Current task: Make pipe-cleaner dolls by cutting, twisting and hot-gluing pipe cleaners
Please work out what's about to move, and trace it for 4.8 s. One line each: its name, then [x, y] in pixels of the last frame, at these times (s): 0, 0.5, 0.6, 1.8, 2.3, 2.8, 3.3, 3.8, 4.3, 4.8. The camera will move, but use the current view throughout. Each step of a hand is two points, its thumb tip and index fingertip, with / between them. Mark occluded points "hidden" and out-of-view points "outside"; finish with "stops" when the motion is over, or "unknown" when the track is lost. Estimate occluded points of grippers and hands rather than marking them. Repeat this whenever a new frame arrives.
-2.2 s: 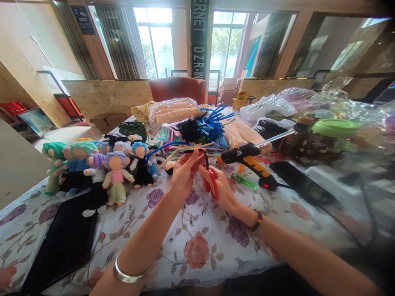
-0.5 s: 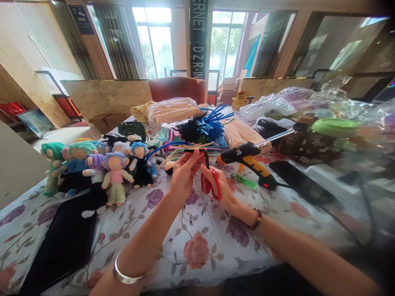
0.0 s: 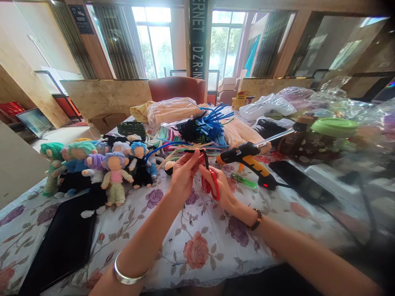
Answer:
left hand: [200, 150]/[199, 152] [200, 149]/[200, 152] [200, 149]/[200, 152] [193, 147]/[189, 152] [193, 147]/[189, 152] [194, 149]/[190, 153] [195, 149]/[191, 152] [196, 149]/[193, 152] [190, 148]/[188, 150] [194, 149]/[192, 150]
right hand: [200, 166]/[206, 181] [201, 166]/[209, 184] [204, 165]/[211, 186] [193, 173]/[208, 181] [195, 172]/[204, 185] [193, 175]/[205, 185] [193, 175]/[206, 186] [194, 174]/[207, 186] [201, 167]/[206, 182] [196, 173]/[210, 178]

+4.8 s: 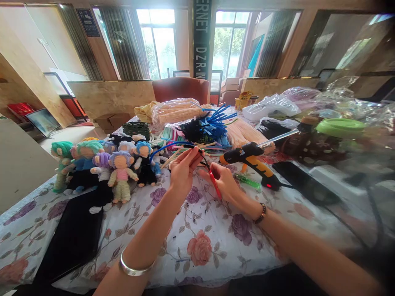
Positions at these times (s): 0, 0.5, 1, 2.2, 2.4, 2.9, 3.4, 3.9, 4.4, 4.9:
black pipe cleaner: [198, 152] [200, 150] [200, 149] [198, 147] [198, 146] [199, 145] [196, 144] [193, 146] [195, 146] [198, 149]
right hand: [200, 172]/[213, 178] [201, 171]/[214, 177] [202, 170]/[219, 176] [200, 170]/[216, 179] [199, 171]/[215, 177] [199, 171]/[216, 178] [199, 173]/[213, 177] [202, 168]/[210, 177] [202, 168]/[211, 179] [206, 163]/[213, 176]

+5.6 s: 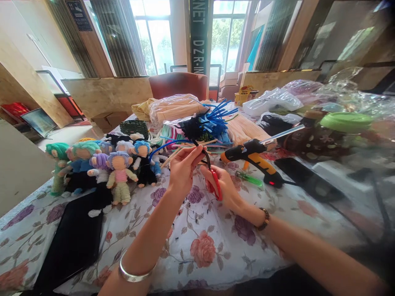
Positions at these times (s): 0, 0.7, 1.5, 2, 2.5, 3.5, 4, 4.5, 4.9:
black pipe cleaner: [199, 149] [198, 149] [196, 148] [197, 150] [191, 147] [196, 155] [196, 156] stops
left hand: [203, 147]/[198, 149] [202, 148]/[199, 150] [198, 146]/[193, 148] [200, 147]/[195, 149] [193, 144]/[188, 146] [203, 150]/[198, 154] [204, 150]/[198, 157] [201, 153]/[198, 156] [198, 156]/[197, 161]
right hand: [201, 168]/[209, 181] [201, 168]/[210, 181] [198, 172]/[210, 179] [199, 171]/[213, 180] [194, 176]/[210, 183] [203, 167]/[211, 177] [201, 167]/[212, 179] [200, 167]/[211, 179] [199, 170]/[210, 183]

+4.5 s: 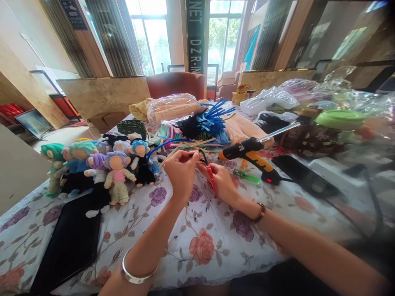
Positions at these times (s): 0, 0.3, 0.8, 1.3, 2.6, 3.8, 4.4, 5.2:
red-handled scissors: [210, 174] [209, 174] [211, 173] [209, 172] hidden [219, 151] [224, 150] [219, 156]
black pipe cleaner: [194, 155] [194, 156] [192, 155] [192, 156] [191, 158] [199, 153] [203, 149] [202, 147]
left hand: [199, 151]/[196, 155] [196, 154]/[195, 160] [196, 154]/[196, 159] [194, 153]/[191, 159] [190, 153]/[186, 158] [207, 153]/[200, 149] [207, 151]/[201, 146] [193, 146]/[193, 147]
right hand: [198, 166]/[209, 177] [197, 168]/[208, 182] [201, 168]/[211, 183] [200, 176]/[211, 182] unknown

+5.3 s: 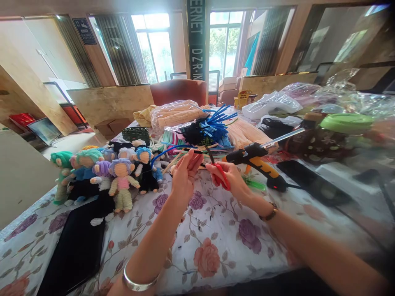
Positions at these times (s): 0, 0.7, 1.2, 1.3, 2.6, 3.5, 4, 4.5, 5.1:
red-handled scissors: [217, 171] [216, 175] [216, 176] [215, 176] stops
right hand: [207, 165]/[215, 179] [204, 172]/[214, 181] [201, 173]/[215, 181] [201, 173]/[213, 180] [200, 173]/[211, 182] [200, 179]/[214, 182] [201, 178]/[218, 182] [200, 179]/[218, 183] [201, 174]/[212, 182]

